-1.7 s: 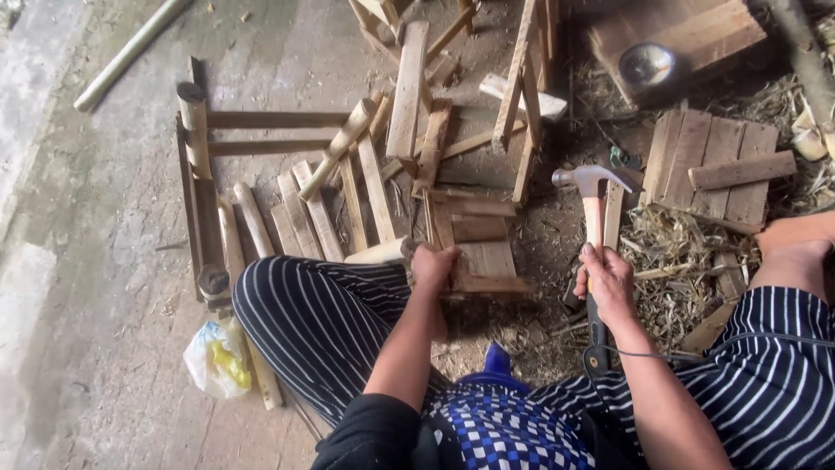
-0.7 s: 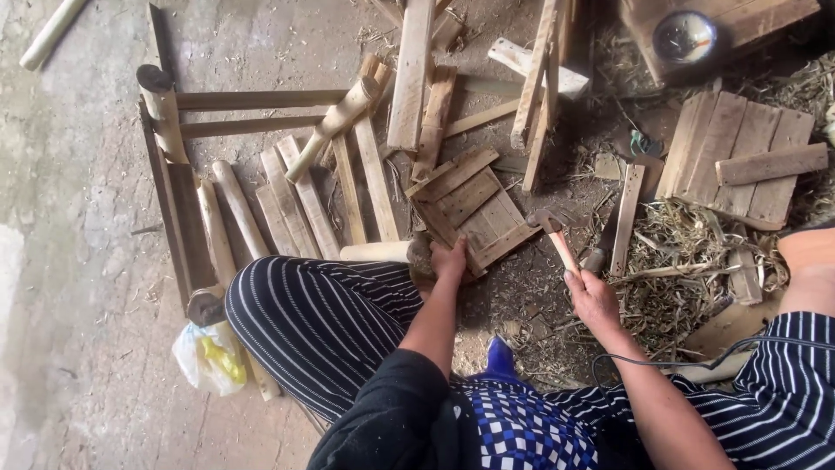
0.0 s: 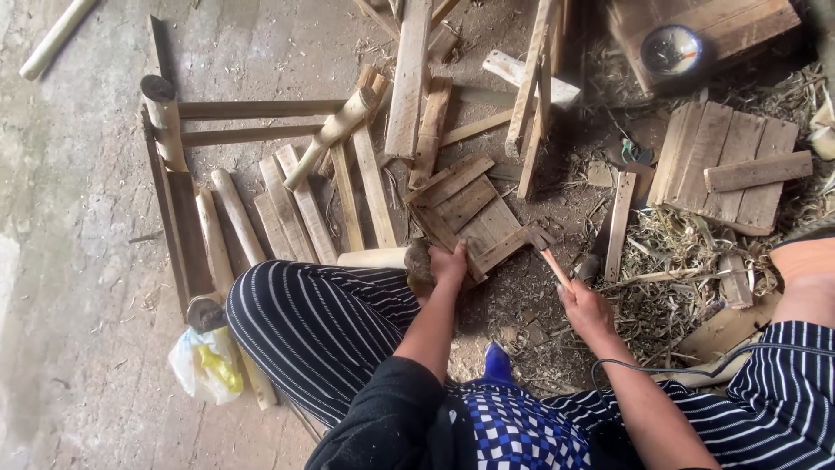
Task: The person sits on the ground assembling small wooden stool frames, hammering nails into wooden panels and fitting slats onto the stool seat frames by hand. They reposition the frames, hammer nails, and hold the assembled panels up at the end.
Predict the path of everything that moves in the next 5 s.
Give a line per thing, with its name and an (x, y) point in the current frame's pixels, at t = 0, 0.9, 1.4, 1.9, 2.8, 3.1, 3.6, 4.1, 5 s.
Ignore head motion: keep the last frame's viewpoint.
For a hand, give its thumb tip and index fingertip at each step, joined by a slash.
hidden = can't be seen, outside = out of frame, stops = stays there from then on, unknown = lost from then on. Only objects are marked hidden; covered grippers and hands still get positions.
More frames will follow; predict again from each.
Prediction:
claw hammer with black grip: (566, 282) (574, 278) (577, 272) (577, 272) (637, 282) (645, 297) stops
slatted wooden stool seat panel: (468, 219) (475, 221) (478, 218) (480, 219) (503, 245) (542, 279) (533, 291) (551, 311) (555, 320)
left hand: (463, 241)/(442, 251) (467, 239)/(445, 252) (470, 241)/(448, 251) (472, 241)/(449, 250) (470, 243)/(454, 250) (472, 263)/(474, 272) (455, 261)/(461, 274) (483, 249)/(479, 246) (540, 270)/(542, 259)
right hand: (560, 288)/(571, 302) (566, 279)/(573, 296) (566, 275)/(568, 293) (567, 274)/(568, 292) (622, 282)/(638, 281) (571, 266)/(589, 235) (565, 274)/(572, 264) (570, 268)/(581, 271) (547, 281)/(558, 272)

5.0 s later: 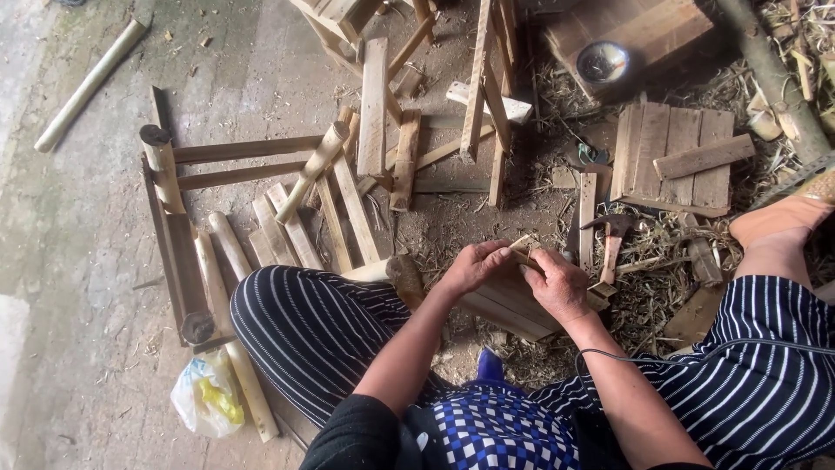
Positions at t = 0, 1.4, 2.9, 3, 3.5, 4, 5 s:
claw hammer with black grip: (608, 274) (612, 260) (490, 256) (491, 256) (500, 252) (493, 251) (472, 226)
slatted wooden stool seat panel: (522, 294) (512, 297) (507, 306) stops
left hand: (510, 255)/(513, 248) (472, 255)/(469, 251) (474, 271)/(449, 267) (474, 271)/(449, 267) (476, 273)/(455, 266) (494, 269)/(451, 254) (504, 264)/(457, 250)
right hand: (521, 269)/(530, 259) (606, 263)/(603, 247) (497, 259)/(488, 258) (498, 259)/(490, 260) (501, 267)/(495, 256) (493, 268)/(486, 255) (503, 260)/(491, 252)

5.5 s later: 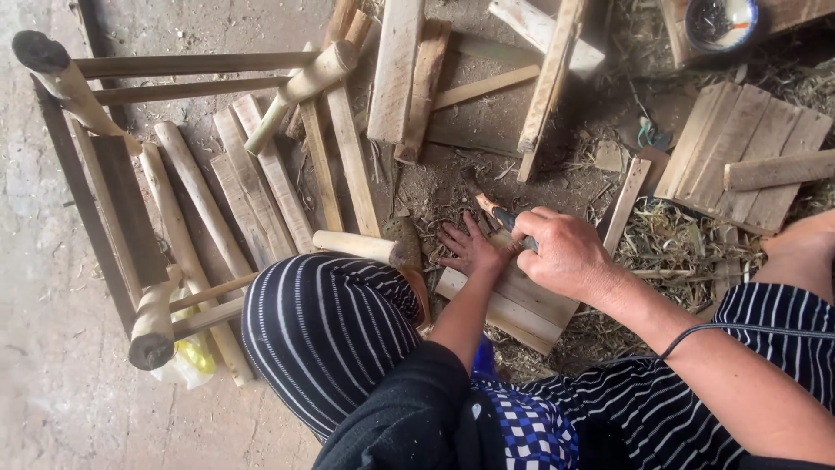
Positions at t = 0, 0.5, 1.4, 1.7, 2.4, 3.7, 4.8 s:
claw hammer with black grip: (505, 219) (477, 204) (484, 202) (482, 182) (489, 214) (474, 196) (483, 188)
left hand: (518, 243)/(464, 212) (513, 238)/(466, 212) (516, 242)/(467, 212) (527, 242)/(468, 211) (500, 234)/(464, 214) (504, 238)/(467, 214) (510, 240)/(465, 211)
right hand: (533, 252)/(521, 247) (489, 217)/(485, 218) (496, 211)/(492, 221) (476, 170)/(477, 183) (504, 239)/(497, 237) (475, 219)/(477, 228) (478, 192)/(487, 200)

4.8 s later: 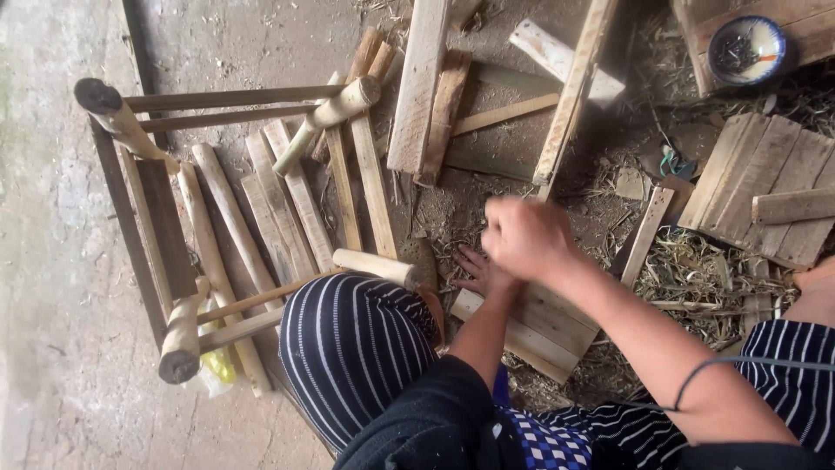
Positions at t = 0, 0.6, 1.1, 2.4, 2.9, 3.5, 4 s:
claw hammer with black grip: (502, 219) (525, 256) (565, 273) (552, 270) (559, 259) (580, 293) (608, 285)
left hand: (529, 263)/(484, 233) (523, 259)/(482, 230) (530, 268)/(495, 234) (508, 275)/(499, 237) stops
right hand: (497, 223)/(506, 231) (543, 285)/(537, 284) (596, 332)/(586, 283) (582, 312)/(569, 266) (586, 307)/(576, 264) (614, 348)/(605, 289) (611, 341)/(623, 296)

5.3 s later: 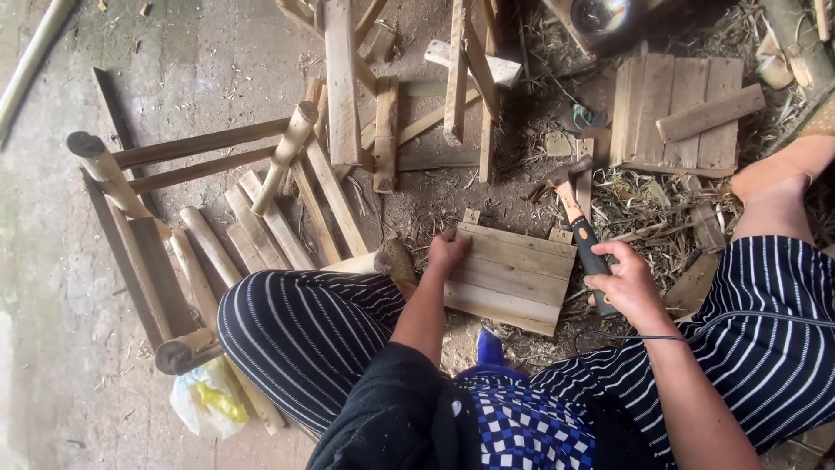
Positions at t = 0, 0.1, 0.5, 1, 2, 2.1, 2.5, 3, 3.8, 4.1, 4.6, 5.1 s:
claw hammer with black grip: (583, 235) (582, 235) (581, 236) (580, 240) (583, 244) (580, 248) (579, 249) (578, 251) (562, 244) (560, 217) (556, 212) (552, 197)
slatted wooden stool seat panel: (510, 275) (508, 276) (509, 275) (492, 266) (482, 265) stops
left hand: (468, 238)/(461, 232) (460, 231)/(460, 231) (462, 225)/(463, 226) (447, 231)/(432, 220) (513, 257)/(502, 223) stops
right hand: (587, 278)/(594, 247) (589, 282)/(598, 245) (578, 270)/(581, 247) (573, 271)/(576, 252) (582, 284)/(581, 241) (586, 289)/(582, 245) (589, 282)/(583, 246) (590, 281)/(584, 251) (586, 281)/(573, 272) (578, 235)/(574, 238) (570, 233)/(574, 225) (573, 179)/(573, 188)

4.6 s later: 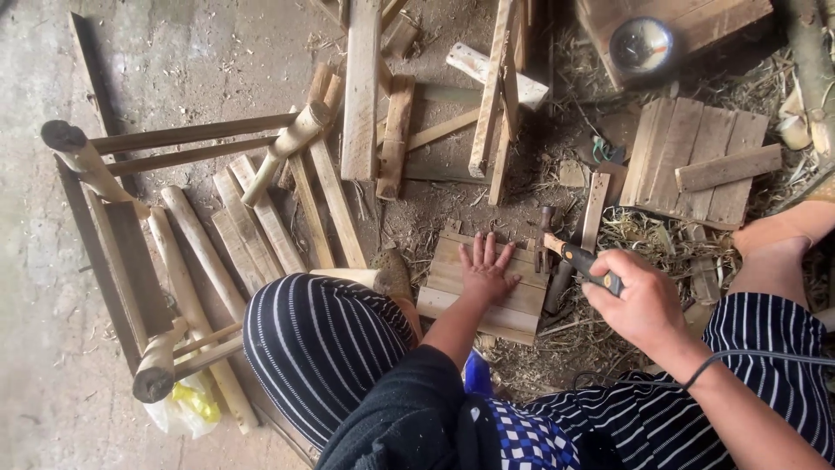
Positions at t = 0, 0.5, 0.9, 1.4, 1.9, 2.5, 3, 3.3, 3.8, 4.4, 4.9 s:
claw hammer with black grip: (578, 258) (575, 240) (578, 218) (563, 251) (581, 215) (594, 239) (590, 301) (592, 292) (602, 281) (590, 286) (596, 294)
right hand: (591, 283)/(596, 275) (600, 224)/(598, 234) (596, 189)/(591, 196) (579, 270)/(578, 270) (601, 192)/(596, 196) (628, 237)/(623, 248) (616, 352)/(611, 324) (616, 348)/(608, 308) (612, 343)/(609, 325) (593, 355)/(594, 313) (588, 342)/(590, 322)

